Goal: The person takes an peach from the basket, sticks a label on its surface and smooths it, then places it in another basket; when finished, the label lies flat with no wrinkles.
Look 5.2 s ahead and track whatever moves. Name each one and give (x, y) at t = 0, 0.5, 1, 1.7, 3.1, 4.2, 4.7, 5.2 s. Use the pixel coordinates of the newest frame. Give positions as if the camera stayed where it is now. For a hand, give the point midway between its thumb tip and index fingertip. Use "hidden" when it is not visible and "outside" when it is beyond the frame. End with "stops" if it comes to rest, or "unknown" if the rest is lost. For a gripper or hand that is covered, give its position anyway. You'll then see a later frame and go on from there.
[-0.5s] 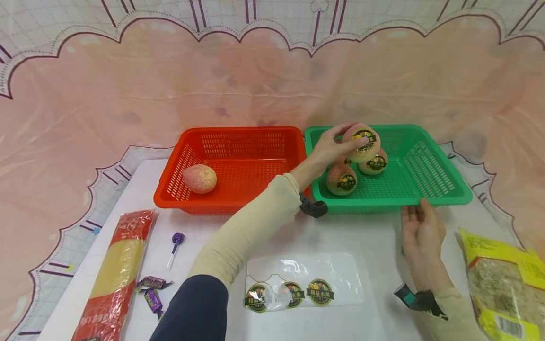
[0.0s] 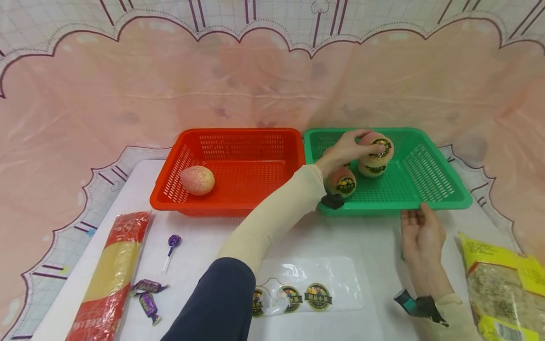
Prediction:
pink peach: (376, 150) (387, 168) (391, 183) (386, 188) stops
left hand: (374, 138) (386, 158) (391, 174) (387, 183) (342, 192) (225, 219) (212, 214) (205, 206)
right hand: (417, 200) (416, 199) (416, 199) (416, 199) (415, 200) (400, 214) (344, 176) (287, 137)

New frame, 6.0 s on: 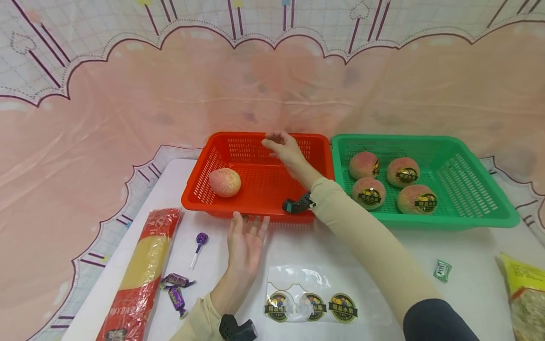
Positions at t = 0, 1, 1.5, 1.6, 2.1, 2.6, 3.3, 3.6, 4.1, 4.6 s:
pink peach: (225, 182) (226, 182) (228, 180) (228, 178) (233, 173) (269, 169) (324, 200) (332, 232) (330, 245) (332, 246)
right hand: (259, 139) (224, 174) (224, 176) (224, 175) (231, 168) (269, 165) (329, 198) (337, 229) (333, 241) (335, 244)

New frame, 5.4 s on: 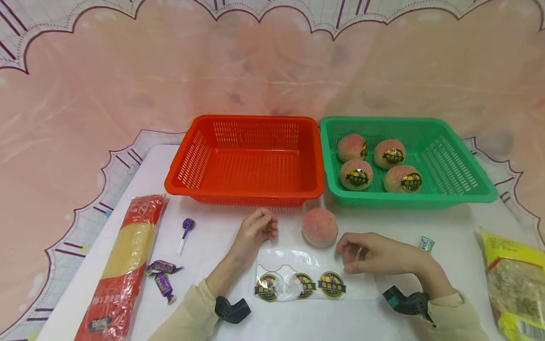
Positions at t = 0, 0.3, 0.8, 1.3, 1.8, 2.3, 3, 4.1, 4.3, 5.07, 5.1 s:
round black and gold label: (331, 284) (331, 284) (332, 289) (325, 255) (325, 236) (324, 237) (321, 240) (319, 235) (320, 236) (316, 233) (316, 233)
left hand: (268, 219) (285, 237) (289, 254) (311, 248) (310, 230) (312, 217) (315, 220) stops
right hand: (336, 261) (328, 283) (330, 279) (321, 247) (322, 223) (318, 215) (318, 226) (319, 228) (318, 227) (316, 220) (316, 220)

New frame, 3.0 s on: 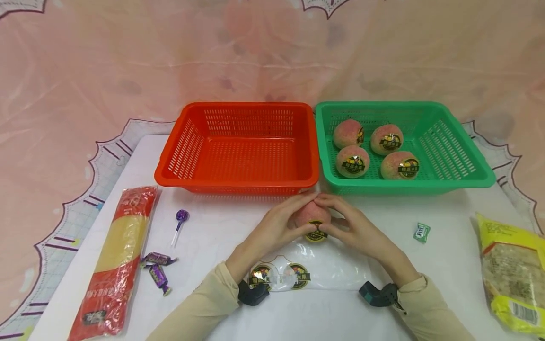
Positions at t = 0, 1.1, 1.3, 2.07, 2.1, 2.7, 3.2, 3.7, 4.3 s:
pink peach: (313, 218) (312, 216) (313, 216) (311, 213) (311, 213) (310, 214) (311, 216) (312, 216) (329, 219)
round black and gold label: (316, 231) (314, 226) (314, 227) (311, 224) (311, 224) (315, 228) (317, 228) (323, 225) (338, 234)
left hand: (310, 211) (309, 213) (311, 213) (311, 213) (311, 213) (311, 207) (310, 209) (310, 209) (325, 210)
right hand: (313, 216) (313, 219) (313, 218) (310, 211) (310, 211) (311, 211) (316, 207) (410, 182) (422, 182)

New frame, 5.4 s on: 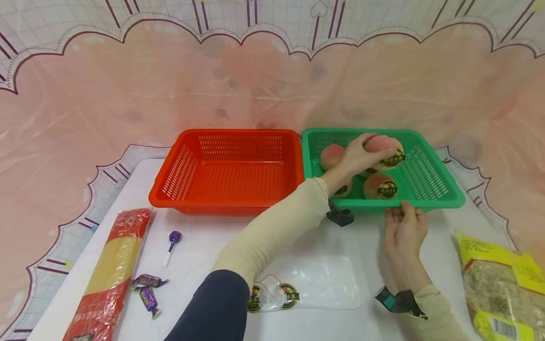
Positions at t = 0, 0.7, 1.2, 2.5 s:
pink peach: (384, 152) (396, 153) (405, 168) (408, 182)
round black and gold label: (393, 159) (403, 159) (410, 176) (410, 190)
left hand: (380, 140) (394, 144) (403, 160) (407, 174)

